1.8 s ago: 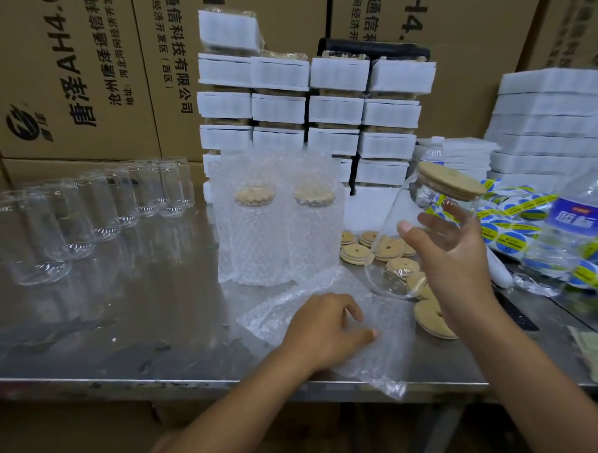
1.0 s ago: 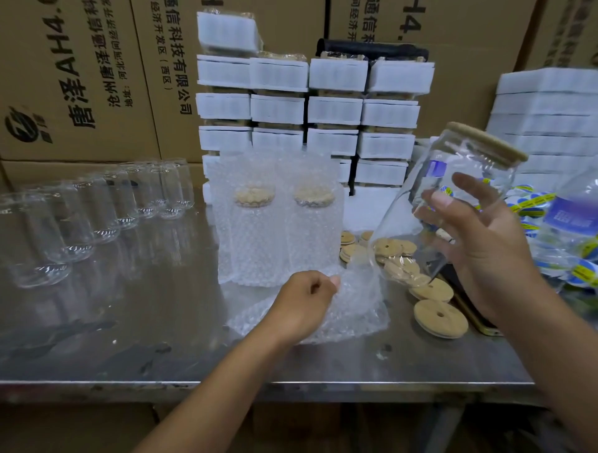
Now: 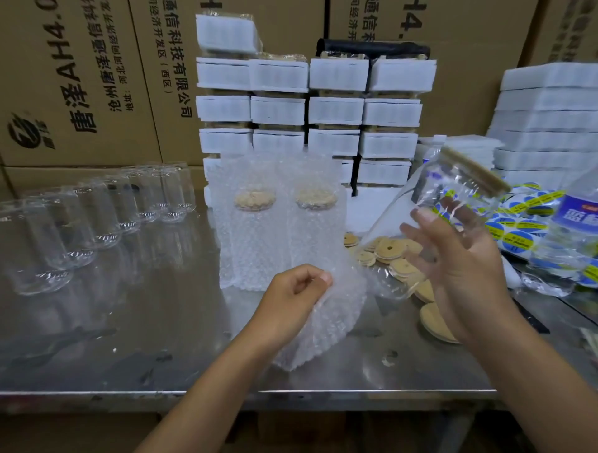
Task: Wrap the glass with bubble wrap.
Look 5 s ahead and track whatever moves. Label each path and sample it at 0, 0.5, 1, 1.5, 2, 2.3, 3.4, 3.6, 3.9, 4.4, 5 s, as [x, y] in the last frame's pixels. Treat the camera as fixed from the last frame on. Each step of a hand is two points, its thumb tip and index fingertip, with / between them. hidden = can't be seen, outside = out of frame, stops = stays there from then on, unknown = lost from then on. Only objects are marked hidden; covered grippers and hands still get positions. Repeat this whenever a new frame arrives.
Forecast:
clear glass with wooden lid: [428, 226] [418, 215] [424, 222] [408, 229] [397, 221] [403, 217] [377, 221] [363, 225] [360, 226] [350, 227] [342, 230]
bubble wrap bag: [320, 313] [329, 325] [319, 304] [316, 313] [322, 308] [323, 305] [293, 298] [289, 294] [285, 296] [283, 299] [279, 301]
left hand: [330, 272]/[335, 288] [347, 284]/[359, 302] [323, 266]/[342, 279] [319, 264]/[322, 292] [328, 267]/[339, 283] [305, 260]/[320, 278] [277, 239]/[292, 266] [278, 234]/[294, 250] [266, 251]/[295, 258] [272, 275]/[278, 271] [295, 272]/[289, 281]
right hand: [422, 220]/[436, 198] [427, 199]/[410, 201] [414, 210]/[433, 193] [436, 207]/[397, 205] [429, 195]/[382, 208] [427, 196]/[392, 198] [364, 212]/[386, 189] [345, 215]/[374, 188] [341, 209]/[370, 190] [334, 211]/[357, 197] [319, 217]/[353, 194]

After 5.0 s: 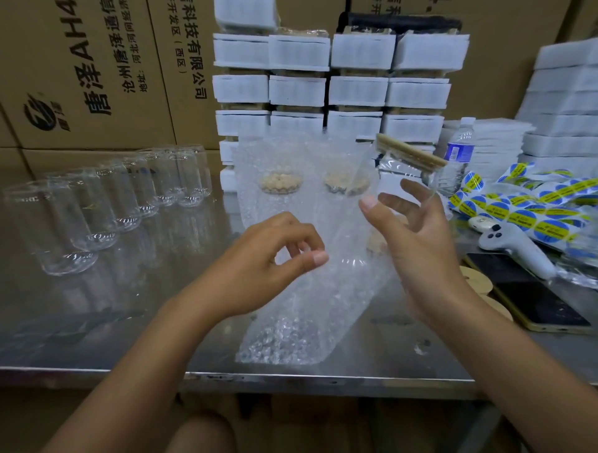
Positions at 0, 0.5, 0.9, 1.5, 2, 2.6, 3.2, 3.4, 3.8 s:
clear glass with wooden lid: [381, 213] [370, 201] [330, 208] [276, 224] [254, 230] [263, 258] [277, 268] stops
bubble wrap bag: [318, 285] [313, 253] [315, 241] [286, 266] [250, 251] [250, 264] [266, 256] [263, 256] [260, 260]
left hand: [334, 256]/[327, 265] [373, 282]/[324, 176] [360, 250]/[278, 161] [283, 188]/[265, 167] [244, 182]/[240, 170] [225, 205]/[217, 180] [241, 298]/[238, 258] [240, 299]/[230, 265] [226, 308]/[238, 260]
right hand: [361, 198]/[392, 175] [356, 190]/[380, 181] [311, 193]/[337, 181] [273, 251]/[320, 165] [227, 229]/[269, 172] [211, 257]/[266, 182] [219, 274]/[280, 192] [228, 300]/[275, 210] [228, 300]/[257, 236]

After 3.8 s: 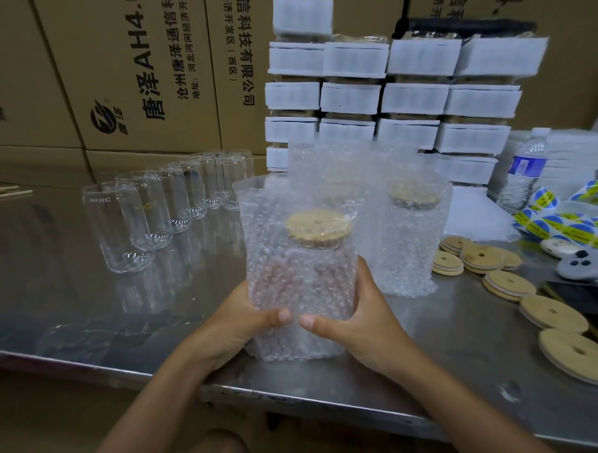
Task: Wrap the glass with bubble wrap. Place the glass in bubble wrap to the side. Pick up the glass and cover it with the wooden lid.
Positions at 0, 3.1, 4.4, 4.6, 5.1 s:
clear glass with wooden lid: [316, 280] [297, 175] [297, 175] [297, 175] hidden
bubble wrap bag: [301, 269] [294, 181] [294, 181] [294, 181] hidden
clear glass: [233, 181] [233, 181] [234, 153] [261, 196] [359, 258]

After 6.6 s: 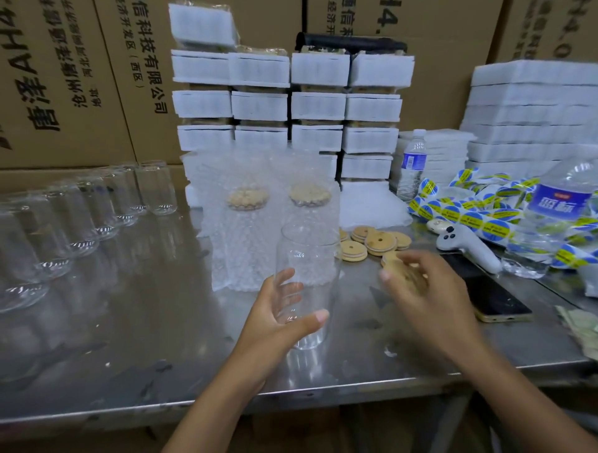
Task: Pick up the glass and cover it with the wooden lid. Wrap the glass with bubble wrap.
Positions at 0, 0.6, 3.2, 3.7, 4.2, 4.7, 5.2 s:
clear glass: [307, 283] [313, 289] hidden hidden [293, 321] [244, 277] [190, 256]
round wooden lid: [404, 275] [307, 225] hidden hidden [296, 230] [214, 202] [102, 177]
bubble wrap bag: hidden hidden [360, 200] [368, 199] [362, 165] [333, 203] [263, 259]
right hand: [381, 273]/[392, 256] [282, 221]/[285, 208] [361, 187]/[367, 186] [354, 213]/[356, 216] [383, 141]/[379, 154] [363, 190]/[361, 215] [285, 279]/[292, 274]

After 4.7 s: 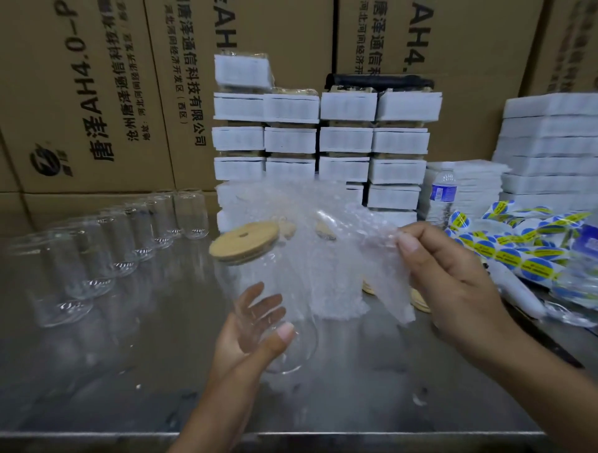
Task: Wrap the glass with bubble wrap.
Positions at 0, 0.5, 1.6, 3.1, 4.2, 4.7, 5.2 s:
clear glass: [266, 304] [193, 294] [299, 278] [367, 258] [377, 282] [367, 280] [341, 274]
round wooden lid: [245, 240] [162, 219] [298, 222] [410, 194] [411, 234] [397, 228] [366, 224]
bubble wrap bag: [360, 248] [288, 298] [301, 379] [144, 314] [286, 364] [302, 360] [259, 351]
left hand: [294, 341]/[271, 284] [226, 337]/[210, 272] [330, 312]/[289, 263] [134, 227]/[137, 239] [301, 310]/[312, 322] [308, 290]/[314, 310] [368, 328]/[302, 243]
right hand: [391, 234]/[388, 259] [309, 318]/[316, 315] [281, 306]/[307, 242] [349, 261]/[369, 218] [376, 270]/[364, 261] [359, 276]/[366, 251] [319, 279]/[347, 244]

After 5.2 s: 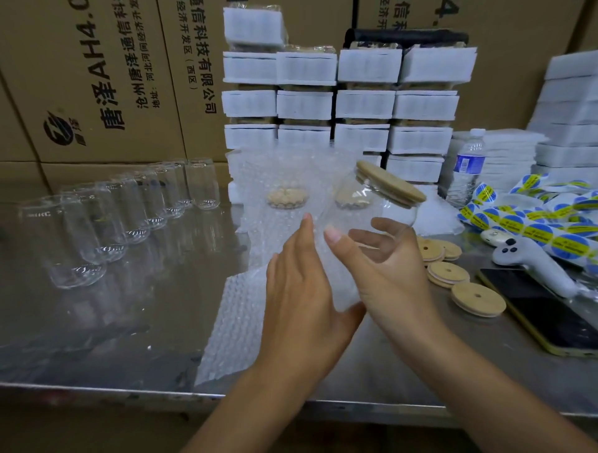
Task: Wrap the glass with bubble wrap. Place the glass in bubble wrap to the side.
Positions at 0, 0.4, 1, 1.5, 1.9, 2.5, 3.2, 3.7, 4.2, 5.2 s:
clear glass: [360, 238] [311, 247] [307, 251] [321, 278] [329, 276] [313, 269] [176, 220] [234, 214] hidden hidden
round wooden lid: [390, 183] [314, 190] [301, 191] [328, 223] [338, 219] [322, 211] [170, 170] [232, 182] hidden hidden
bubble wrap bag: [271, 313] [306, 295] [302, 276] [309, 275] [321, 264] [306, 248] [155, 202] [219, 203] hidden hidden
left hand: [386, 297]/[318, 204] [354, 250]/[298, 198] [312, 199]/[308, 195] [304, 192]/[290, 182] [339, 320]/[317, 250] [330, 309]/[296, 234] [190, 248]/[155, 207] [240, 230]/[214, 204] unknown
right hand: [336, 240]/[366, 209] [341, 237]/[328, 216] [297, 254]/[329, 198] [300, 254]/[347, 199] [305, 250]/[358, 196] [283, 241]/[360, 182] [296, 294]/[292, 293] [298, 297]/[296, 292] unknown

